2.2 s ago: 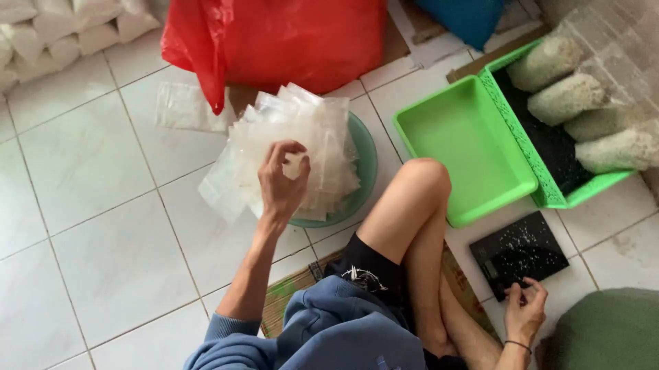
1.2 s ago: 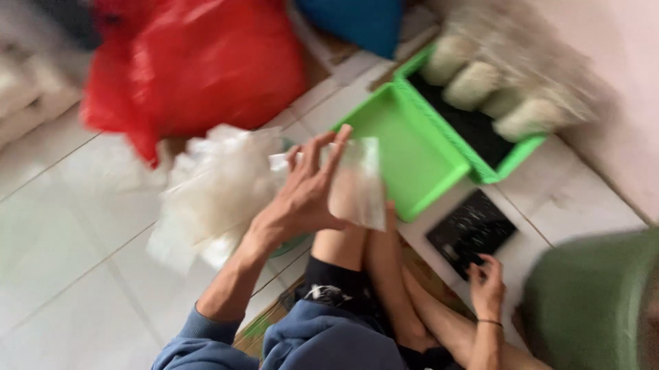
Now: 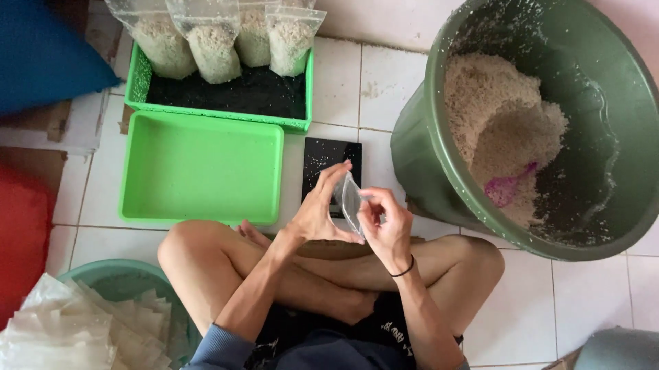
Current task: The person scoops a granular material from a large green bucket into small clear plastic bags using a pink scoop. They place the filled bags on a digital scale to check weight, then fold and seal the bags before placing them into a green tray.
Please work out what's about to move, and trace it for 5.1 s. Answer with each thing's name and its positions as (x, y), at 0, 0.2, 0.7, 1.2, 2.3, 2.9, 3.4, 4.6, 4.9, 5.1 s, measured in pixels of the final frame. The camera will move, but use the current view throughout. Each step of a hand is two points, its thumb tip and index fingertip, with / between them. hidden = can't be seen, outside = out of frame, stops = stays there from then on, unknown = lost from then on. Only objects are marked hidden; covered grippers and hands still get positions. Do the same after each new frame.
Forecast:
clear plastic zip bag: (349, 205) (342, 205) (355, 199) (360, 199) (351, 200) (336, 201) (395, 163) (524, 143) (527, 137) (524, 138)
pink plastic scoop: (506, 188) (506, 188) (506, 188) (506, 188) (506, 188) (506, 188) (506, 188) (477, 197) (503, 175) (521, 162)
left hand: (364, 242)/(351, 166) (357, 240)/(345, 174) (358, 237)/(345, 167) (329, 178)/(337, 183) (358, 241)/(343, 166) (349, 223)/(341, 178) (425, 206)/(394, 101) (512, 177)/(527, 110) (523, 177)/(525, 104) (523, 175)/(523, 102)
right hand: (368, 204)/(361, 193) (365, 205)/(359, 197) (380, 206)/(369, 193) (394, 215)/(384, 207) (370, 204)/(361, 194) (364, 197)/(356, 189) (487, 221)/(488, 206) (510, 188)/(507, 167) (540, 175)/(544, 167) (549, 158)/(548, 163)

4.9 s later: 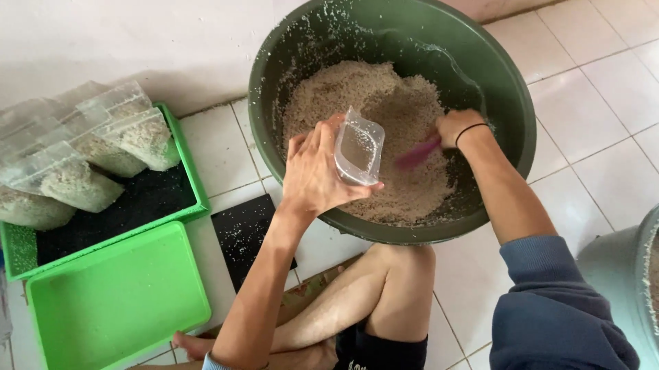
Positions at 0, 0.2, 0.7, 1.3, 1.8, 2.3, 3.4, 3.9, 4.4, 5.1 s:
pink plastic scoop: (417, 155) (428, 134) (404, 158) (399, 165) (421, 117) (391, 123) (382, 133) (383, 134) (402, 126) (379, 127)
left hand: (375, 187)/(343, 120) (376, 183)/(342, 118) (379, 181)/(341, 118) (382, 175)/(340, 118) (382, 188)/(331, 119) (383, 186)/(333, 120) (378, 177)/(331, 128) (378, 177)/(333, 127) (378, 176)/(331, 128) (368, 181)/(330, 125)
right hand: (442, 143)/(444, 132) (444, 122)/(448, 126) (411, 153)/(423, 148) (417, 152)/(439, 160) (468, 133)/(460, 133) (434, 136)/(426, 131) (416, 152)/(416, 147) (418, 159)/(418, 150) (445, 150)/(446, 144) (391, 129)/(396, 131)

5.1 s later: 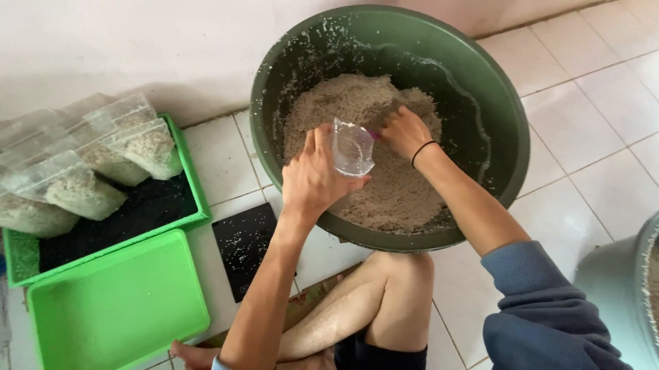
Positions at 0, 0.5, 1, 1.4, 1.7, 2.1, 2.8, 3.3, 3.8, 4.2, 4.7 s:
pink plastic scoop: (377, 135) (387, 170) (407, 153) (404, 119) (388, 135) (379, 139) (380, 143) (380, 146) (422, 130) (396, 156) (395, 170)
left hand: (365, 185)/(329, 131) (370, 180)/(327, 129) (377, 190)/(334, 132) (380, 191)/(332, 130) (379, 189)/(331, 130) (376, 188)/(332, 131) (374, 185)/(333, 133) (372, 189)/(334, 136) stops
right hand: (389, 137)/(394, 139) (411, 167)/(423, 174) (443, 157)/(438, 165) (447, 141)/(437, 146) (427, 154)/(422, 160) (417, 161)/(417, 158) (412, 165)/(417, 160) (416, 171)/(421, 162) (447, 131)/(451, 133) (411, 160)/(419, 158) (403, 164)/(428, 164)

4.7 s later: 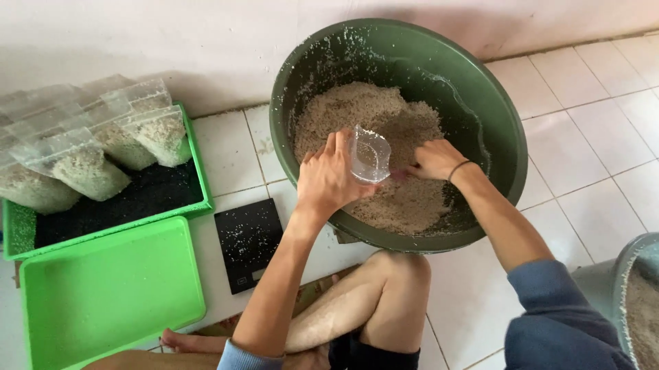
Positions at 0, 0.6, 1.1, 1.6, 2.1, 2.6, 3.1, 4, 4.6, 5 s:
pink plastic scoop: (398, 175) (404, 147) (403, 130) (395, 144) (395, 147) (395, 148) (395, 148) (425, 145) (412, 165) (402, 181)
right hand: (407, 170)/(431, 172) (432, 149)/(429, 163) (444, 151)/(436, 163) (427, 166)/(432, 168) (423, 168)/(433, 167) (424, 172)/(434, 169) (421, 175)/(432, 170) (445, 152)/(451, 153) (399, 165)/(415, 167) (414, 174)/(437, 186)

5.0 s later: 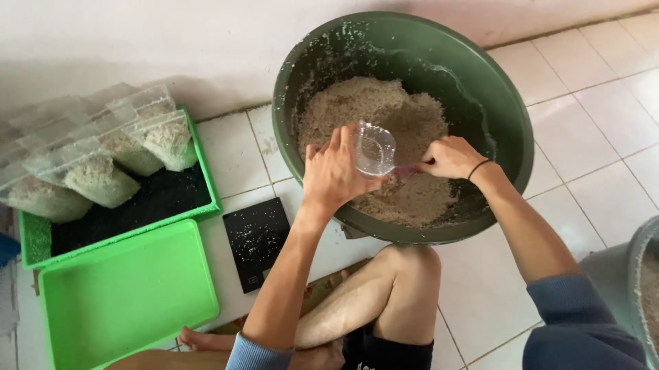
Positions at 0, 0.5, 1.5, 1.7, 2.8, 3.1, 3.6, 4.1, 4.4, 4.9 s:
pink plastic scoop: (404, 171) (420, 127) (393, 137) (392, 139) (418, 137) (408, 103) (410, 136) (411, 173) (406, 176) (422, 118)
right hand: (415, 164)/(439, 174) (454, 137)/(452, 152) (423, 156)/(430, 158) (422, 156)/(432, 159) (441, 139)/(450, 143) (433, 103)/(431, 100) (399, 146)/(405, 145) (419, 167)/(445, 172) (429, 168)/(449, 185) (466, 132)/(465, 133)

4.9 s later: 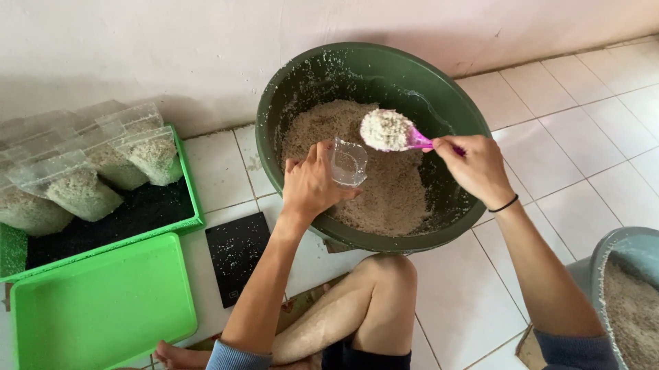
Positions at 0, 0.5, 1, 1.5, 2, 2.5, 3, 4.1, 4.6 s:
pink plastic scoop: (395, 134) (368, 150) (369, 151) (370, 151) (369, 149) (366, 150) (404, 153) (384, 176) (385, 140)
right hand: (435, 146)/(434, 147) (409, 157)/(403, 156) (406, 159)/(404, 161) (405, 164)/(404, 164) (405, 163)/(404, 162) (400, 164)/(400, 157) (421, 154)/(429, 156) (403, 168)/(421, 186) (425, 153)/(421, 153)

